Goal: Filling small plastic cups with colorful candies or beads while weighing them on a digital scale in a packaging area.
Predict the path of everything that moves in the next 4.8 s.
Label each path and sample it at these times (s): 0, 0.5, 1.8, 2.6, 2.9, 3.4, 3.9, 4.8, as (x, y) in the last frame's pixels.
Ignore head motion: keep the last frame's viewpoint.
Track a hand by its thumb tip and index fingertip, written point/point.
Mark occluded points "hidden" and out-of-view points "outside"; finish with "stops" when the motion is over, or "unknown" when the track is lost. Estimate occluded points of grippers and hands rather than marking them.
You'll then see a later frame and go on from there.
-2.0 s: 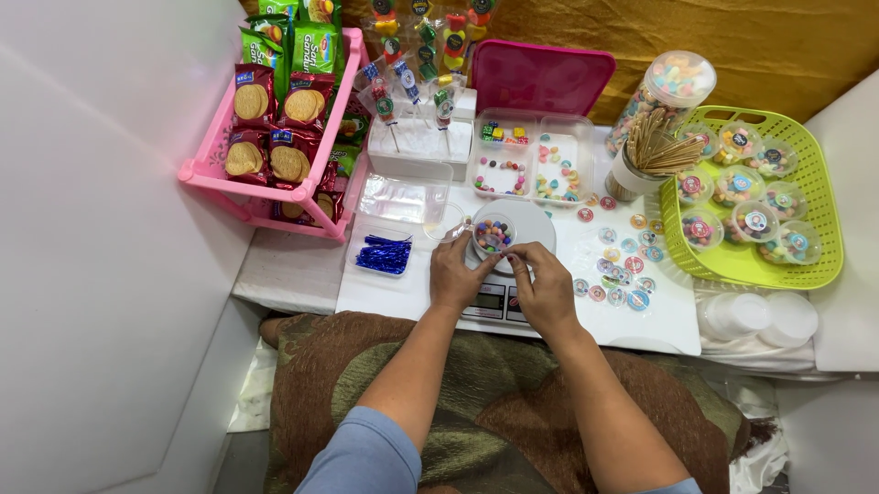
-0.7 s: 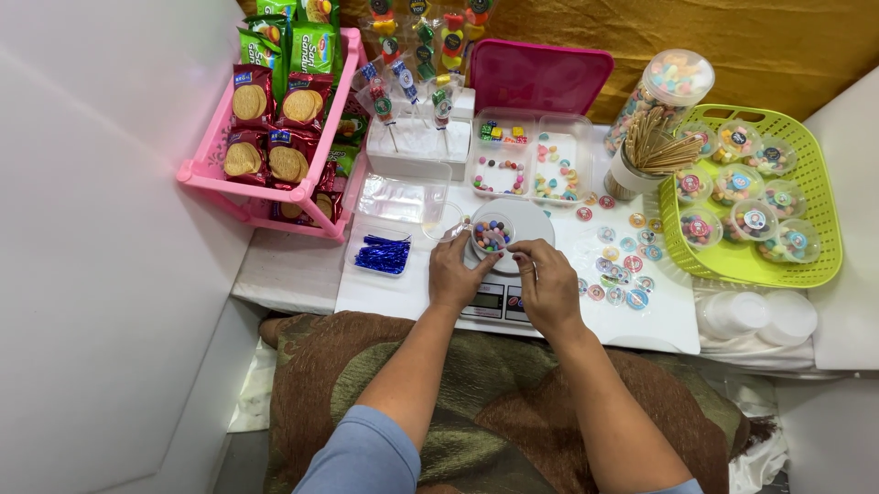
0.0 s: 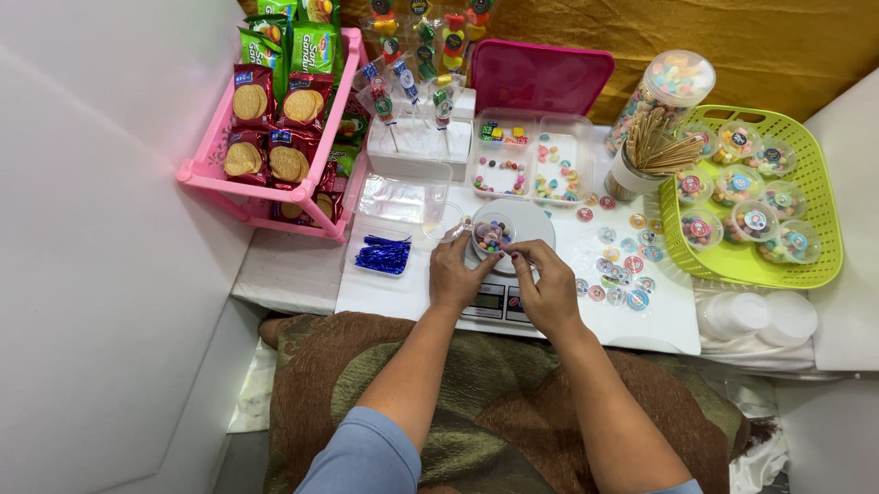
small clear plastic spoon: (497, 243) (503, 243) (511, 239) (512, 239) (508, 241) (507, 242) (546, 203) (521, 170)
right hand: (517, 252)/(504, 251) (523, 248)/(512, 249) (531, 248)/(519, 241) (530, 249)/(519, 244) (527, 249)/(515, 244) (527, 250)/(514, 250) (570, 213)/(559, 203) (554, 172)/(540, 167)

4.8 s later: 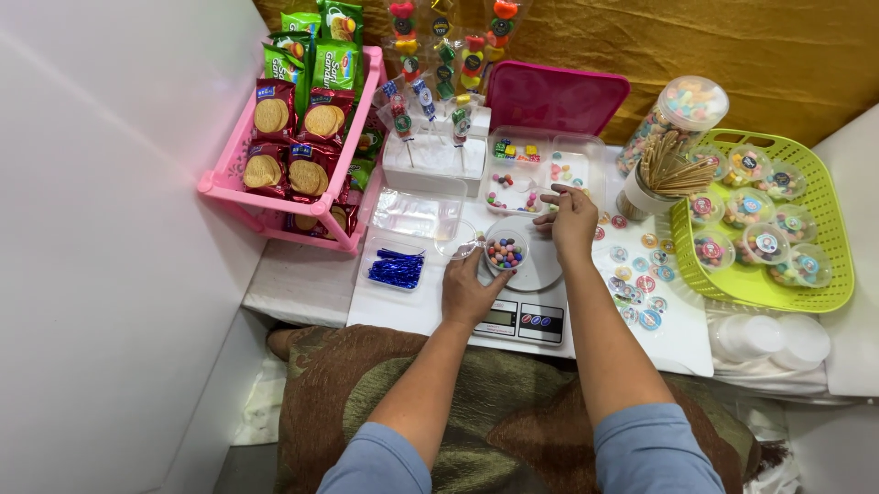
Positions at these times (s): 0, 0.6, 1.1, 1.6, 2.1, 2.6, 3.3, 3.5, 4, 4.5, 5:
small clear plastic spoon: (536, 191) (528, 186) (540, 198) (549, 248) (536, 258) (531, 261) (522, 270) (530, 264) (521, 265) (509, 270) (520, 263)
right hand: (569, 194)/(555, 188) (559, 192)/(546, 186) (579, 212)/(564, 205) (599, 254)/(581, 248) (561, 263)/(547, 261) (553, 270)/(538, 271) (540, 276)/(527, 282) (549, 269)/(536, 274) (542, 270)/(529, 271) (533, 275)/(516, 274) (542, 272)/(529, 272)

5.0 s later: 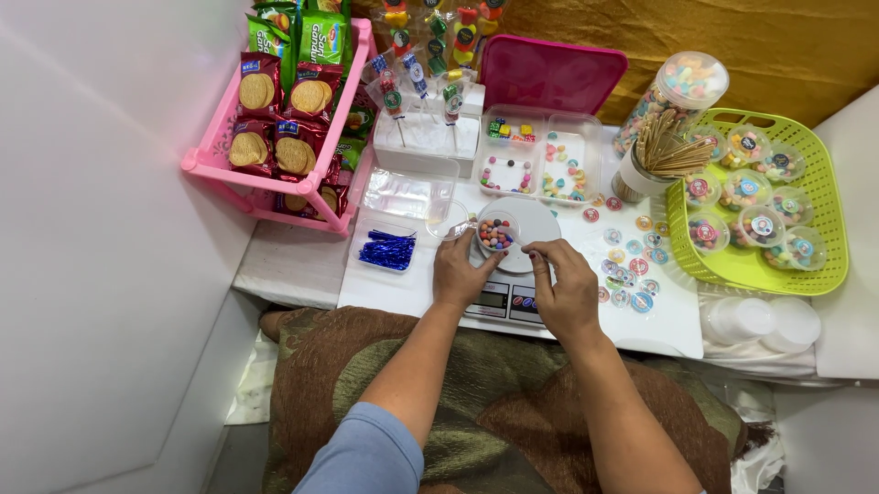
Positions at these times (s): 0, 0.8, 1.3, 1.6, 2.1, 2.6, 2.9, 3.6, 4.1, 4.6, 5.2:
right hand: (535, 250)/(522, 251) (537, 247)/(528, 259) (532, 223)/(524, 238) (532, 220)/(519, 238) (531, 225)/(518, 239) (530, 233)/(521, 247) (528, 238)/(519, 253) (523, 241)/(512, 254) (528, 238)/(518, 248) stops

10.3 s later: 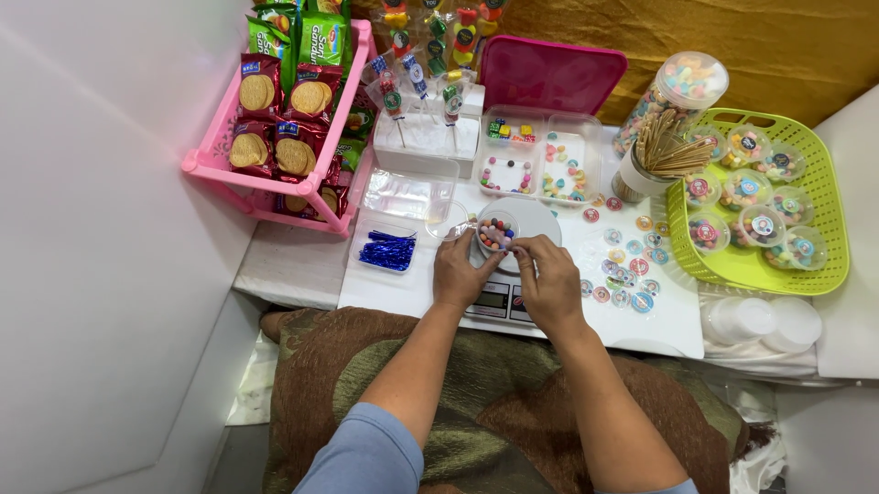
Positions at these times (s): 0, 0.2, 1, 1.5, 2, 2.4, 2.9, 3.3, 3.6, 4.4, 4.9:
small clear plastic spoon: (503, 244) (503, 242) (506, 243) (505, 246) (532, 183) (517, 174) (528, 176) (539, 206) (529, 230) (510, 243) (499, 249)
right hand: (518, 245)/(507, 249) (525, 244)/(513, 247) (523, 245)/(515, 251) (525, 245)/(513, 252) (555, 183)/(541, 184) (548, 175)/(532, 173) (564, 177)/(549, 172) (587, 206)/(567, 205) (561, 229)/(543, 231) (531, 244)/(517, 248) (514, 251)/(503, 256)

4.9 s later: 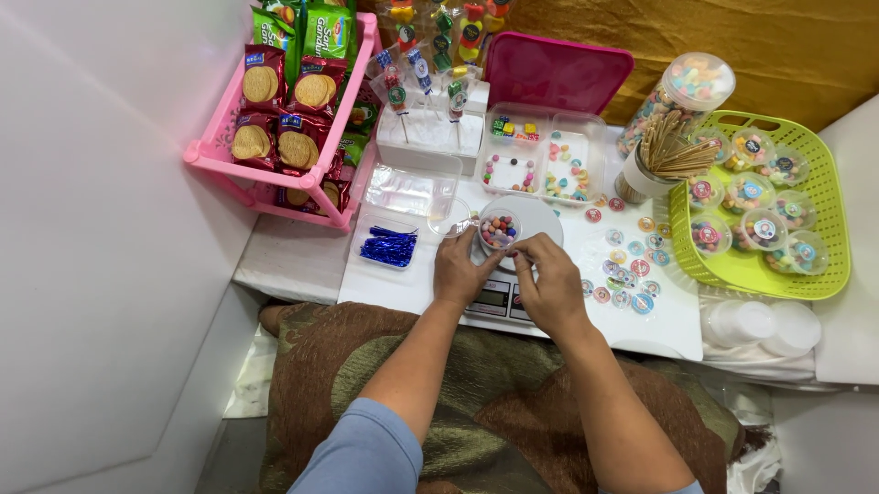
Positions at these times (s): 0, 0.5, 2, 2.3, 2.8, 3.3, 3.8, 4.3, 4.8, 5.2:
small clear plastic spoon: (503, 247) (508, 242) (501, 242) (516, 243) (510, 244) (521, 239) (514, 240) (506, 243) (511, 237) (505, 242)
right hand: (517, 249)/(507, 254) (530, 245)/(516, 248) (519, 251)/(506, 251) (536, 246)/(523, 249) (532, 246)/(517, 252) (544, 240)/(527, 244) (534, 243)/(521, 242) (519, 247)/(512, 244) (531, 244)/(517, 240) (525, 247)/(510, 244)

